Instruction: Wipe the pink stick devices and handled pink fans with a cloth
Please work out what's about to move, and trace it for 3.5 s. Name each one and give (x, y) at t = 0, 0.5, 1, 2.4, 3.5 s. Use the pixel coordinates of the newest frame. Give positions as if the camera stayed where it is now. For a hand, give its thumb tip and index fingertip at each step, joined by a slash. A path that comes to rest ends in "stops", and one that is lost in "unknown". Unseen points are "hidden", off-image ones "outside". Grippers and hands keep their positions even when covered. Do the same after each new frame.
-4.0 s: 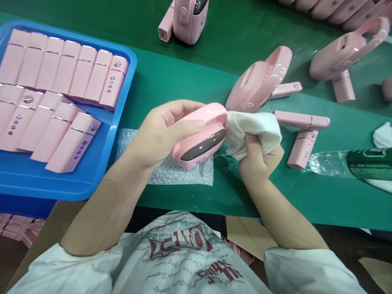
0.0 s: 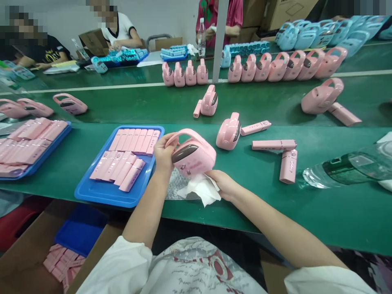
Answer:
white wiping cloth: (202, 189) (204, 176) (203, 174) (203, 172) (207, 172)
pink fan with handle: (192, 154) (171, 121) (156, 97) (161, 100) (161, 100)
pink stick device: (274, 145) (274, 145) (274, 145) (145, 107) (176, 110)
right hand: (198, 170)/(197, 176) (201, 163)/(204, 170) (200, 161)/(200, 167) (208, 163)/(202, 171) (208, 164)/(206, 163)

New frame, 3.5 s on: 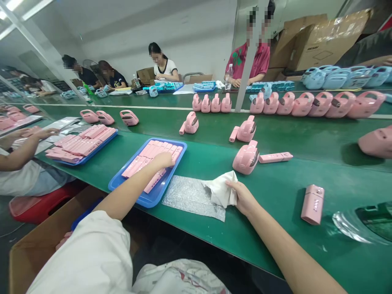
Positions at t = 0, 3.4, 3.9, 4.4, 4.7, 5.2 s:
white wiping cloth: (221, 189) (217, 185) (252, 176) (265, 178) (259, 179) (243, 178)
pink stick device: hidden (227, 172) hidden hidden hidden (275, 177)
pink stick device: (155, 175) (155, 175) (155, 175) (155, 175) (157, 177) (206, 178)
left hand: (175, 161)/(171, 160) (221, 169)/(230, 180) (256, 207)/(256, 199) unknown
right hand: (223, 181)/(221, 181) (221, 197)/(213, 188) (262, 175)/(253, 180) (276, 174)/(272, 173) (268, 172)/(265, 172) (249, 171)/(245, 175)

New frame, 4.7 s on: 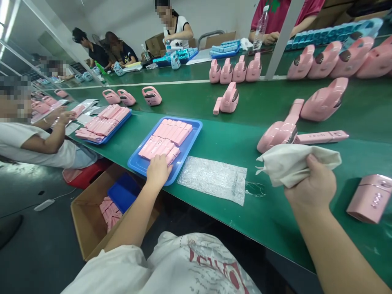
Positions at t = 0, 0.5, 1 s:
white wiping cloth: (295, 163) (273, 160) (229, 172)
pink stick device: (171, 156) (224, 160) (239, 163)
left hand: (173, 164)/(170, 157) (226, 162)/(220, 157) (211, 148)/(239, 163)
right hand: (312, 155)/(308, 155) (284, 152)/(275, 157) (234, 182)/(226, 169)

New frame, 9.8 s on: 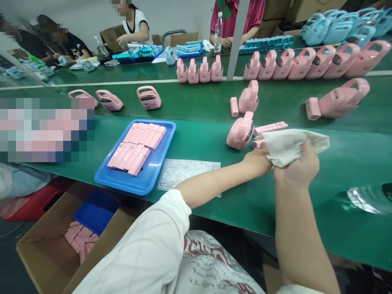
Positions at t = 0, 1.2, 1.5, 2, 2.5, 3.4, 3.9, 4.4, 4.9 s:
white wiping cloth: (290, 145) (259, 152) (242, 152) (202, 176) (215, 159) (215, 158) (215, 158) (232, 151) (222, 159)
pink fan with handle: (149, 99) (175, 136) (186, 151) (195, 162) (194, 168) (197, 168) (196, 167) stops
right hand: (304, 142)/(302, 138) (266, 141)/(264, 140) (248, 148)/(244, 150) (203, 185)/(192, 176) (208, 178)/(199, 167) unknown

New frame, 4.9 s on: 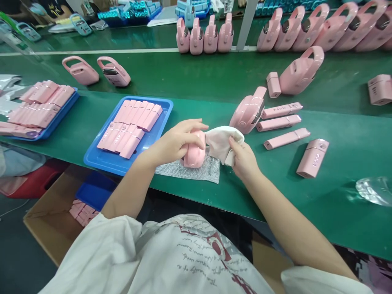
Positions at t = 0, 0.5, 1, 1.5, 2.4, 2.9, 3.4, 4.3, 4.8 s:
white wiping cloth: (223, 143) (198, 150) (228, 137) (217, 143) (210, 143) (225, 140) (241, 136) (244, 137) (218, 135)
pink fan with handle: (195, 149) (188, 144) (203, 151) (203, 152) (206, 143) (208, 138) (217, 148) (217, 137) (210, 129)
left hand: (192, 143)/(203, 150) (200, 152)/(191, 131) (193, 145)/(205, 142) (202, 138)/(203, 133) unknown
right hand: (229, 136)/(219, 135) (202, 164)/(190, 157) (234, 131)/(222, 129) (211, 155)/(211, 142) (209, 165)/(198, 153) unknown

